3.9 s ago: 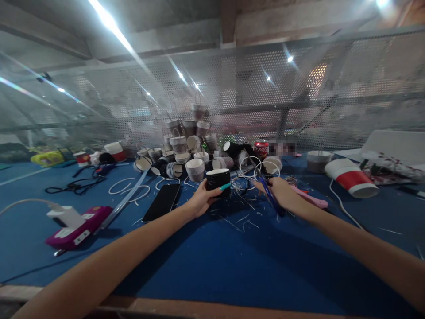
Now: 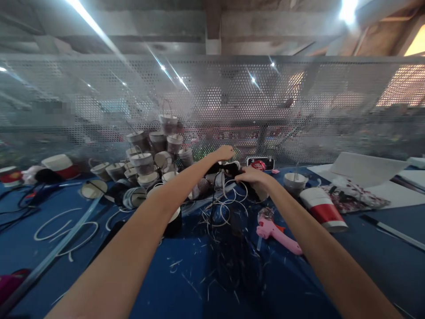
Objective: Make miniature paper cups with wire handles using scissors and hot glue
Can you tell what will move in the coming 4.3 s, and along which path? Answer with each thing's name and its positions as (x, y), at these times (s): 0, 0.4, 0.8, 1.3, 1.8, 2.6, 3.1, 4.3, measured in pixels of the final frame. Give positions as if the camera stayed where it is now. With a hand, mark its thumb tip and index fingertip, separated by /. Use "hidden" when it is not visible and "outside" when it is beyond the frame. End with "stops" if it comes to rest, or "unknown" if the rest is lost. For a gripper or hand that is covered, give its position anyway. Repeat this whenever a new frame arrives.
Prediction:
red soda can: (258, 167) (258, 167) (268, 168) (274, 169) (269, 171) (268, 171) (265, 172) (267, 181)
thin white wire: hidden hidden hidden hidden hidden (238, 140) (224, 122) (199, 238)
curved stack of black cups: (230, 168) (216, 193) (214, 196) stops
left hand: (234, 157)/(232, 157) (235, 175)/(233, 172) (231, 173)/(232, 170) (233, 174)/(232, 170) (232, 167)/(234, 165) (237, 134)/(239, 131) (225, 117)/(227, 114) unknown
right hand: (236, 181)/(237, 180) (233, 227)/(223, 204) (246, 172)/(244, 167) (252, 176)/(268, 165) (253, 176)/(259, 166) (260, 182)/(263, 159) (258, 172)/(272, 155) (206, 254)/(209, 261)

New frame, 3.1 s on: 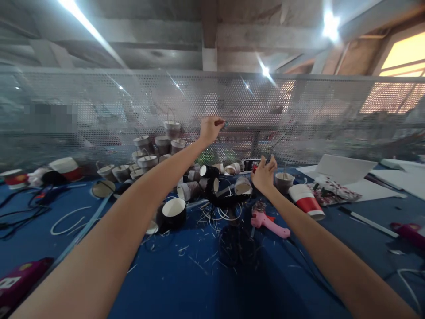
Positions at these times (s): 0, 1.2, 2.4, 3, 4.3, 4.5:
pink hot glue gun: (268, 222) (268, 222) (275, 197) (269, 209) (258, 218) (258, 217)
thin white wire: (223, 128) (205, 222) (206, 250) (222, 270) (219, 265) (218, 265)
right hand: (252, 172)/(264, 157) (212, 234)/(213, 240) (267, 199)/(265, 205) (262, 209)/(256, 207) (254, 216)/(247, 217) (253, 216)/(247, 220)

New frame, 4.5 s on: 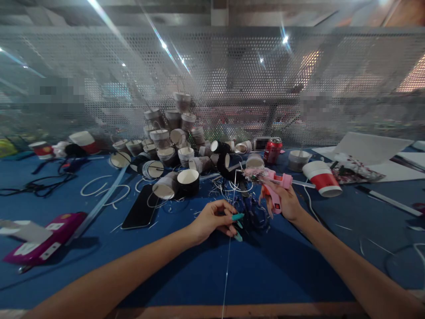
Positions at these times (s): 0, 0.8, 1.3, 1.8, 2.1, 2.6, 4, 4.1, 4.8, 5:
pink hot glue gun: (272, 183) (272, 184) (277, 183) (290, 201) stops
red soda can: (273, 151) (273, 151) (273, 151) (273, 151) (271, 151) (250, 144) stops
thin white wire: (231, 223) (231, 222) (230, 220) (229, 221) (228, 221) (228, 218) (236, 192) (236, 193) (225, 179) (227, 178)
left hand: (239, 218)/(234, 213) (238, 216)/(233, 213) (237, 215)/(232, 211) (237, 214)/(232, 212) (236, 215)/(231, 212) (235, 215)/(231, 211) (230, 193)/(227, 185) unknown
right hand: (268, 182)/(260, 187) (267, 184)/(261, 188) (272, 184)/(268, 194) (282, 173)/(284, 169) (261, 150)/(277, 134) (244, 144)/(257, 132) (239, 178)/(241, 188) (239, 178)/(240, 187) (226, 180)/(229, 187) (227, 179)/(229, 188)

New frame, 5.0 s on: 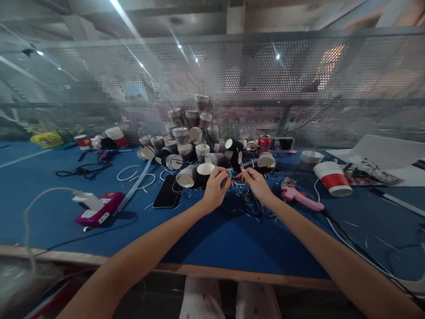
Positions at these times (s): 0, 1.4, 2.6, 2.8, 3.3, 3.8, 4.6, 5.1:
thin white wire: (242, 170) (252, 173) (262, 198) (265, 200) (265, 201) (266, 204) (270, 196) (271, 201)
left hand: (229, 177)/(228, 183) (237, 188)/(233, 176) (228, 172)/(229, 170) (220, 165)/(222, 165) (220, 156)/(216, 159) (226, 169)/(222, 157) (215, 160)/(211, 159) (224, 165)/(221, 158)
right hand: (242, 171)/(243, 179) (248, 170)/(249, 177) (253, 166)/(254, 175) (255, 167)/(255, 175) (249, 171)/(250, 178) (248, 175)/(251, 181) (257, 169)/(256, 176) (253, 173)/(255, 178)

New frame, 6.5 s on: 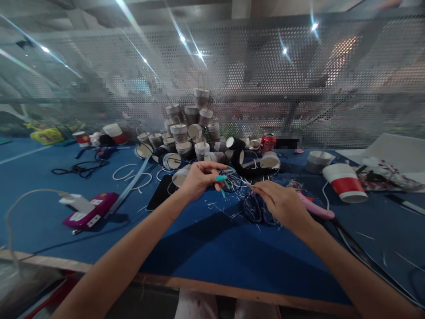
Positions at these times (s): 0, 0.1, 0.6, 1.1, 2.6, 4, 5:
left hand: (226, 177)/(227, 169) (227, 177)/(227, 170) (227, 178)/(227, 170) (228, 180)/(230, 159) (229, 179)/(228, 163) stops
right hand: (258, 190)/(252, 190) (257, 190)/(252, 190) (259, 189)/(253, 192) (257, 188)/(252, 189) (258, 182)/(252, 182) (256, 177)/(257, 185) (252, 178)/(246, 181)

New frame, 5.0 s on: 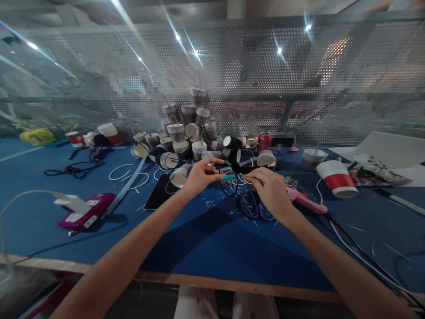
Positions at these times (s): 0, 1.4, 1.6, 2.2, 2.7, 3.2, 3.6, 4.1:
left hand: (227, 177)/(224, 163) (228, 178)/(225, 164) (228, 178)/(225, 164) (227, 177)/(225, 164) (228, 173)/(224, 159) (229, 172)/(227, 170) (224, 169)/(221, 169) (224, 169)/(221, 168)
right hand: (248, 176)/(243, 179) (249, 176)/(248, 179) (249, 176)/(250, 181) (249, 174)/(255, 184) (249, 173)/(251, 184) (251, 174)/(251, 185) (243, 178)/(242, 181) (249, 181)/(249, 183)

